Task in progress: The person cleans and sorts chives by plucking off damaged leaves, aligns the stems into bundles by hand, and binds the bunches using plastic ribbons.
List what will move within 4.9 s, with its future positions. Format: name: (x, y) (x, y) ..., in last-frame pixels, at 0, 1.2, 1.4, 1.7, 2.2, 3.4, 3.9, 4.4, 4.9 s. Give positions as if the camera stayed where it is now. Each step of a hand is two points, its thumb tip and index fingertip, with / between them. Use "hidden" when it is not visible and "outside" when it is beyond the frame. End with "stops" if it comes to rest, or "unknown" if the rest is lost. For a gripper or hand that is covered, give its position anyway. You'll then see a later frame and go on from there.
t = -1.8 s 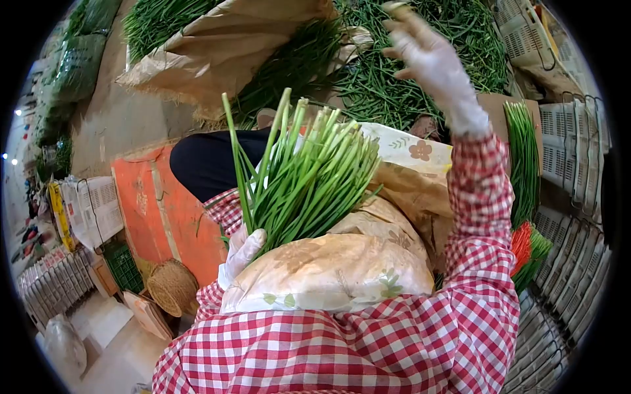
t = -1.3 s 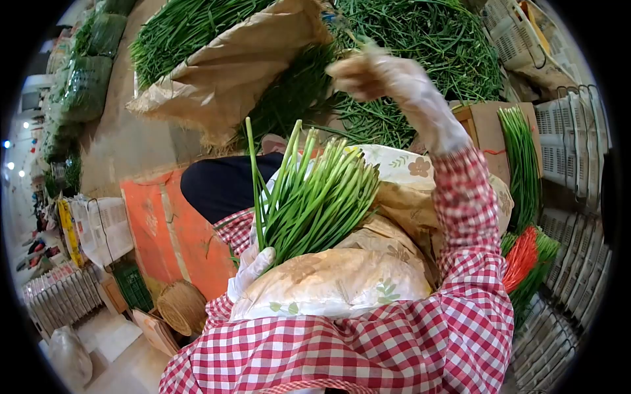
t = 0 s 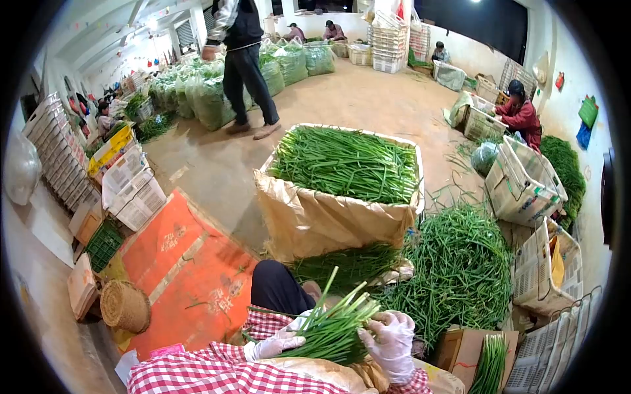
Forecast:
bunch of green chives: (333, 330) (312, 322) (313, 320) (306, 315) (310, 321) (332, 319) (411, 303) (425, 341) (420, 354)
left hand: (307, 338)/(316, 319) (265, 315)/(290, 316) (261, 313)/(287, 315) (260, 313)/(284, 314) (260, 314)/(286, 319) (307, 332)/(320, 330) (384, 373)/(404, 330) (396, 314)/(410, 290) (396, 255)/(399, 266)
right hand: (362, 331)/(372, 324) (391, 336)/(380, 333) (364, 336)/(351, 331) (336, 328)/(335, 324) (381, 317)/(377, 312) (341, 354)/(336, 340) (408, 312)/(399, 309) (438, 358)/(416, 351) (427, 376)/(403, 369)

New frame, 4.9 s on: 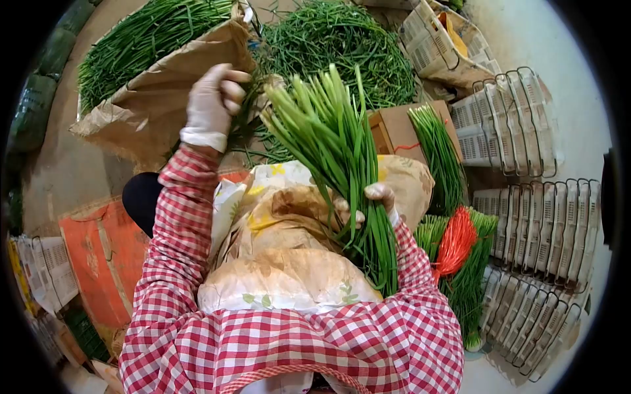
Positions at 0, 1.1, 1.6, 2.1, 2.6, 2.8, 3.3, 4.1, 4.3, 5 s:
bunch of green chives: (343, 163) (251, 199) (170, 169) (158, 132) (249, 68) (339, 67) (489, 125) (438, 133) (434, 135) (431, 140)
left hand: (225, 68)/(237, 76) (199, 154)/(210, 103) (48, 161)/(55, 156) (40, 95)/(46, 95) (254, 25)/(257, 11) outside (401, 3)/(415, 17) (308, 134)/(308, 142) (387, 107)/(383, 109) (437, 119)/(428, 117)
right hand: (374, 187)/(336, 192) (248, 151)/(246, 156) (337, 153)/(341, 146) (253, 200)/(247, 177) (250, 147)/(286, 10) (249, 93)/outside (500, 119)/(498, 112) (420, 128)/(445, 116) (415, 124)/(438, 119) (413, 135)/(442, 125)

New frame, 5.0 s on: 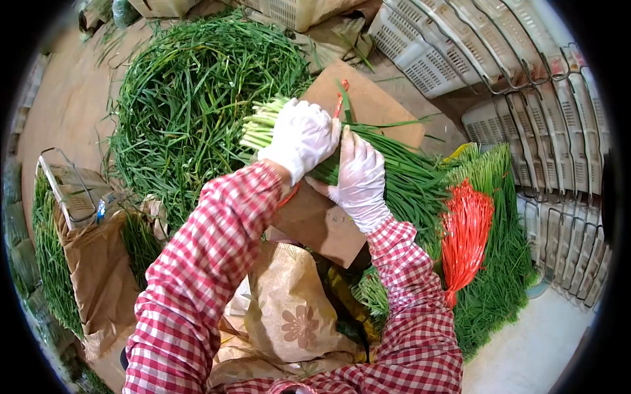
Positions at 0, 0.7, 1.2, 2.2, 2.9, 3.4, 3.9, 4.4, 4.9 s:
bunch of green chives: (350, 158) (346, 162) (341, 163) (339, 126) (363, 142) stops
bunch of green chives: (141, 246) (141, 246) (141, 246) (141, 246) (141, 246) (161, 253) (209, 245) (138, 264) (202, 308)
left hand: (336, 119)/(321, 123) (332, 123)/(319, 129) (331, 130)/(323, 129) (242, 353)/(231, 338) (153, 295)/(154, 290) (147, 270)/(155, 274) (200, 274)/(206, 273) (118, 346)/(128, 304) (150, 345)/(175, 314)
right hand: (315, 178)/(351, 126) (400, 119)/(406, 124) (318, 186)/(338, 114) (317, 167)/(361, 111) (164, 291)/(171, 274) (145, 278)/(163, 254) (201, 265)/(207, 265) (126, 323)/(128, 287) (171, 350)/(178, 324)

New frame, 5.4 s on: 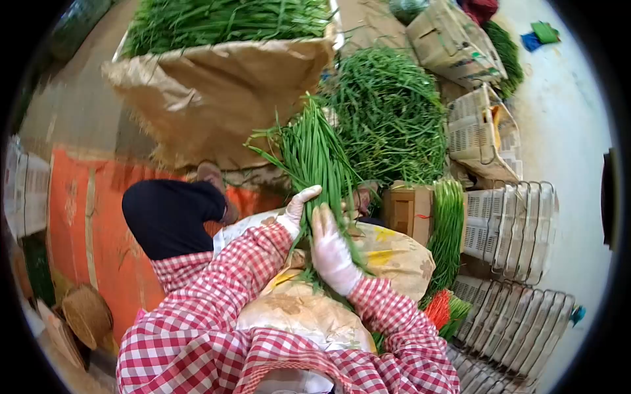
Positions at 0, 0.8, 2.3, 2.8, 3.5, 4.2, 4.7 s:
bunch of green chives: (317, 177) (242, 239) (209, 259) (220, 259) (208, 260) (201, 256) (199, 264)
left hand: (316, 187)/(334, 194) (222, 323)/(226, 286) (197, 303)/(188, 270) (202, 293)/(184, 277) (172, 280)/(189, 267) (175, 278)/(197, 263) (169, 279)/(190, 261)
right hand: (319, 239)/(319, 209) (361, 171)/(351, 177) (260, 253)/(260, 249) (322, 195)/(327, 188) (343, 202)/(351, 189) (270, 288)/(242, 285) (369, 180)/(372, 181)

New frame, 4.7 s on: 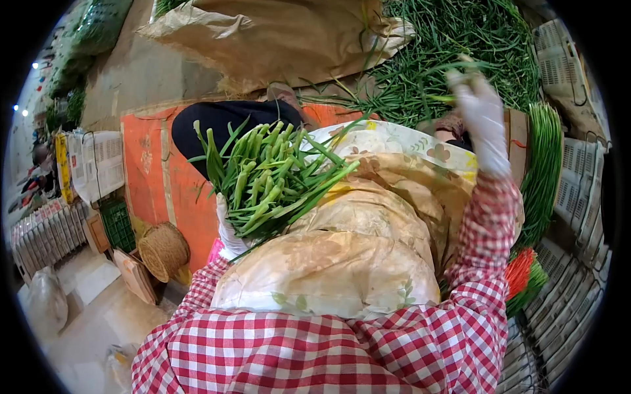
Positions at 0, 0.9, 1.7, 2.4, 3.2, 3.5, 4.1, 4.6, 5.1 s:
bunch of green chives: (261, 182) (261, 176) (262, 194) (254, 201) (267, 203) (271, 197) (268, 181) (264, 168) (286, 130)
left hand: (217, 195)/(245, 177) (219, 203)/(235, 182) (223, 212)/(236, 193) (223, 216)/(237, 200) (228, 221)/(237, 205) (228, 210)/(243, 194) (267, 224)/(223, 198) (271, 221)/(227, 175) (267, 196)/(245, 144)
right hand: (448, 70)/(455, 78) (315, 148)/(304, 109) (454, 32)/(463, 26) (405, 64)/(414, 56) (467, 53)/(462, 75) (443, 46)/(454, 36) (526, 43)/(510, 32) (381, 199)/(380, 186) (345, 103)/(305, 105)

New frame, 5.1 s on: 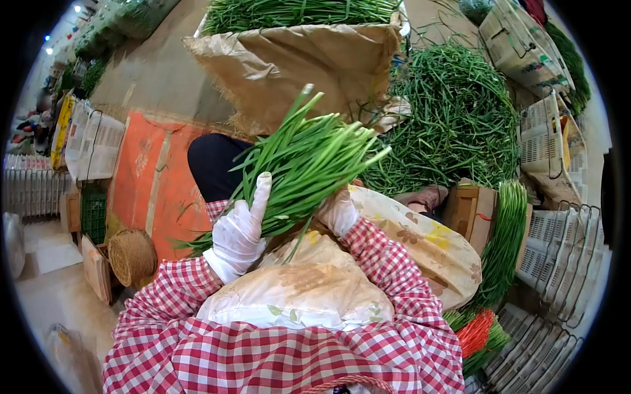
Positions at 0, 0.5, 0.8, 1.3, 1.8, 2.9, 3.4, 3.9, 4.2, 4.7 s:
bunch of green chives: (294, 175) (300, 183) (301, 191) (278, 196) hidden hidden (303, 211) (309, 211) (293, 209) (288, 193)
left hand: (264, 225)/(265, 177) (253, 218)/(270, 174) (262, 239)/(285, 223) (239, 238)/(261, 226) unknown
right hand: (343, 165)/(310, 160) (331, 173)/(303, 171) (417, 141)/(409, 128) (336, 195)/(343, 199) (355, 171)/(361, 150) (414, 139)/(411, 120) (347, 199)/(331, 189) (397, 115)/(409, 91) (337, 170)/(334, 169) (393, 205)/(399, 188)

